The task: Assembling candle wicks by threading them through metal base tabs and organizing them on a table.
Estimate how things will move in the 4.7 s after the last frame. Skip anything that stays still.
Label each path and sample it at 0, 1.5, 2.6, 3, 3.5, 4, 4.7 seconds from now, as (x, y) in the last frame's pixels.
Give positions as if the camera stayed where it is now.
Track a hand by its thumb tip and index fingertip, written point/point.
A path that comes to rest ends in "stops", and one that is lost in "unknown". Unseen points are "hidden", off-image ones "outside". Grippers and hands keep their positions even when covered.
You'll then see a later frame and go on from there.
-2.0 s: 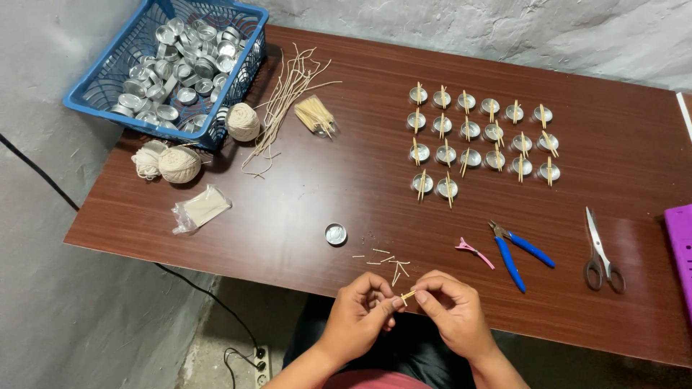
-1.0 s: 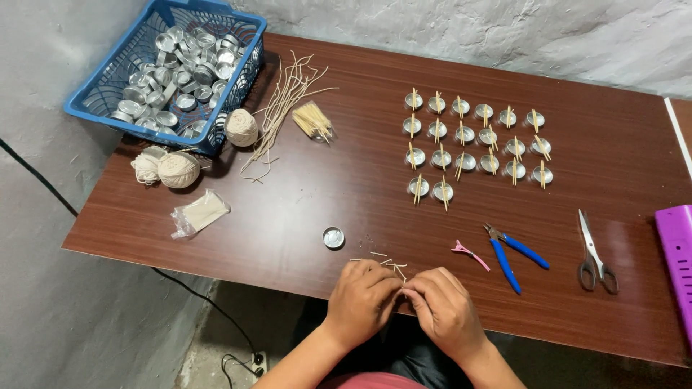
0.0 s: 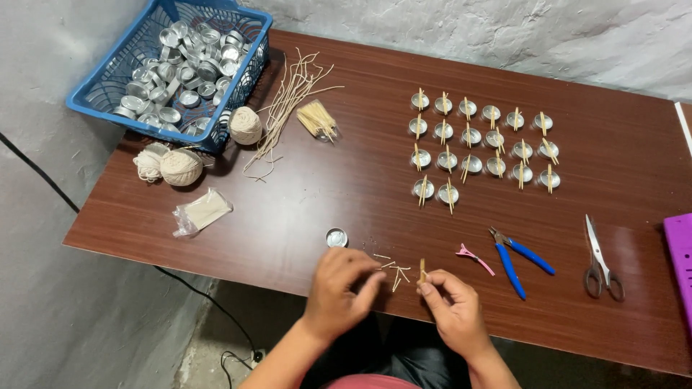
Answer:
small round metal tealight cup: (337, 238) (337, 238) (337, 238) (337, 238) (337, 238) (475, 197) (475, 196)
pair of wooden sticks with wick: (423, 272) (500, 259) (477, 204) stops
left hand: (383, 273)/(377, 270) (446, 215)/(452, 200) (374, 216)/(376, 213) (375, 215)/(375, 214) (375, 216)/(374, 214) (378, 217)/(376, 213) (369, 223)/(372, 216)
right hand: (423, 285)/(419, 288) (500, 274)/(493, 279) (479, 213)/(476, 220) (479, 208)/(480, 219) (473, 223)/(491, 216) (470, 208)/(487, 206) (404, 305)/(406, 276)

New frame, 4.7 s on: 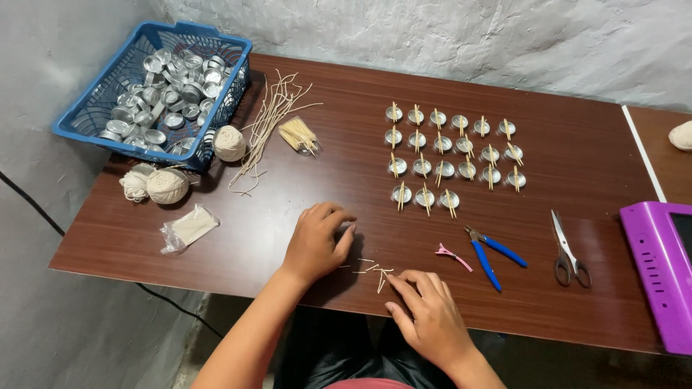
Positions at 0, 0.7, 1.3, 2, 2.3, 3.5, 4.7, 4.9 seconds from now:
left hand: (351, 229)/(354, 222) (367, 299)/(362, 261) (273, 211)/(259, 221) (175, 117)/(178, 120) (191, 99)/(187, 106) (301, 226)/(290, 218) (295, 110)/(298, 104) (317, 145)/(315, 134)
right hand: (388, 305)/(389, 277) (376, 314)/(384, 278) (395, 303)/(403, 279) unknown

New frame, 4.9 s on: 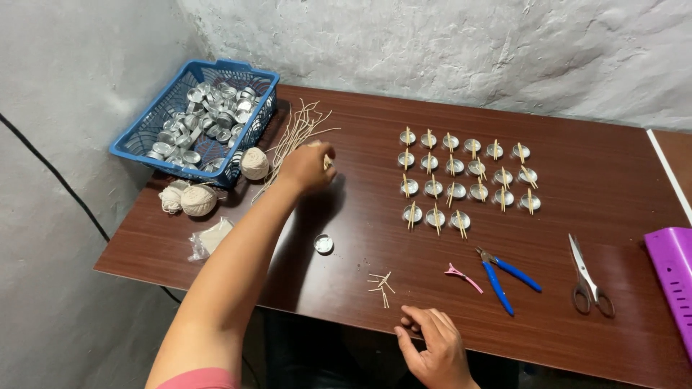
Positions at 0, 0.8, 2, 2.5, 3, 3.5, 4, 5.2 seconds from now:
pair of wooden sticks with wick: hidden hidden (387, 330) hidden hidden hidden (394, 363) (366, 319)
clear bag of wooden sticks: (327, 161) (316, 149) (311, 155) stops
left hand: (333, 168)/(331, 158) (327, 169)/(325, 172) (385, 337)/(383, 352) (384, 365)/(391, 368) (383, 377)/(380, 345) (386, 379)/(386, 344) (391, 362)/(396, 388) (365, 329)/(373, 336)
right hand: (398, 327)/(403, 311) (398, 328)/(403, 313) (392, 329)/(384, 321) (389, 365)/(387, 364) outside/(372, 385) (377, 384)/(381, 386) (398, 361)/(398, 363) (390, 294)/(386, 298)

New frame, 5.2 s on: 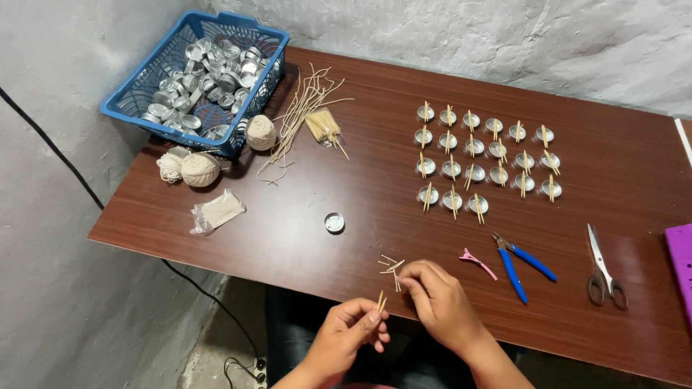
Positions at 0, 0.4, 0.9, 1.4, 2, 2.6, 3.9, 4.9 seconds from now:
pair of wooden sticks with wick: (381, 303) (395, 313) (397, 315) (404, 316) (404, 329) (360, 254) stops
left hand: (379, 313)/(387, 319) (393, 323)/(398, 331) (391, 324)/(396, 324) (399, 323)/(402, 338) (403, 332)/(406, 344) (358, 261)/(364, 267) stops
right hand: (408, 279)/(403, 282) (406, 307)/(402, 310) (403, 318)/(398, 317) (407, 319)/(395, 307) (407, 323)/(401, 329) (400, 261)/(398, 257) (393, 259)/(399, 256) (377, 257)/(380, 257)

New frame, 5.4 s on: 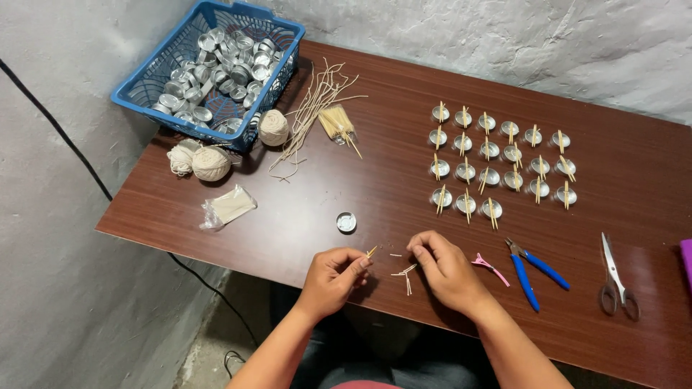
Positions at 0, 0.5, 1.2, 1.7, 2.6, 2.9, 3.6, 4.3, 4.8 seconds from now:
pair of wooden sticks with wick: (370, 253) (401, 283) (400, 277) (402, 277) (401, 275) (396, 282) (404, 290) (397, 281) (396, 283)
left hand: (367, 258)/(371, 264) (395, 289)/(395, 297) (394, 283)/(394, 288) (395, 284)/(402, 275) (388, 280)/(397, 276) (388, 285)/(400, 281) (386, 292)/(398, 291) (386, 282)/(394, 280) (388, 282)/(395, 282)
right hand: (416, 246)/(412, 247) (409, 272)/(400, 266) (405, 278)/(400, 263) (405, 281)/(405, 265) (406, 287)/(407, 268) (409, 289)/(400, 282) (400, 285)/(394, 277) (396, 296)/(401, 280) (398, 298)/(399, 291)

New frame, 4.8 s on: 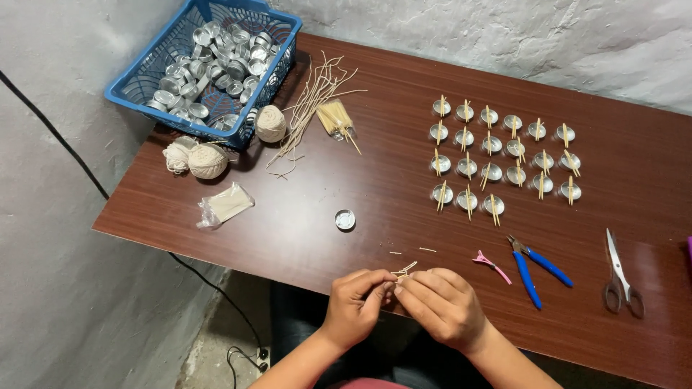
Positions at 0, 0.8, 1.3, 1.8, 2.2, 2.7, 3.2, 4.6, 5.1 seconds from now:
pair of wooden sticks with wick: (396, 283) (406, 293) (399, 289) (401, 287) (410, 278) (413, 272) (415, 264) (414, 272) (413, 273)
left hand: (387, 282)/(395, 281) (389, 295)/(404, 294) (389, 291)/(399, 289) (392, 286)/(399, 280) (400, 278)/(404, 278) (408, 274)/(411, 271) (405, 266)/(409, 268) (406, 270)/(403, 279) (406, 271)/(403, 280)
right hand: (397, 298)/(399, 291) (401, 281)/(403, 278) (405, 288)/(402, 283) (406, 286)/(406, 286) (409, 276)/(412, 283) (420, 271)/(420, 278) (424, 270)/(417, 260) (414, 273)/(414, 267) (414, 273)/(414, 273)

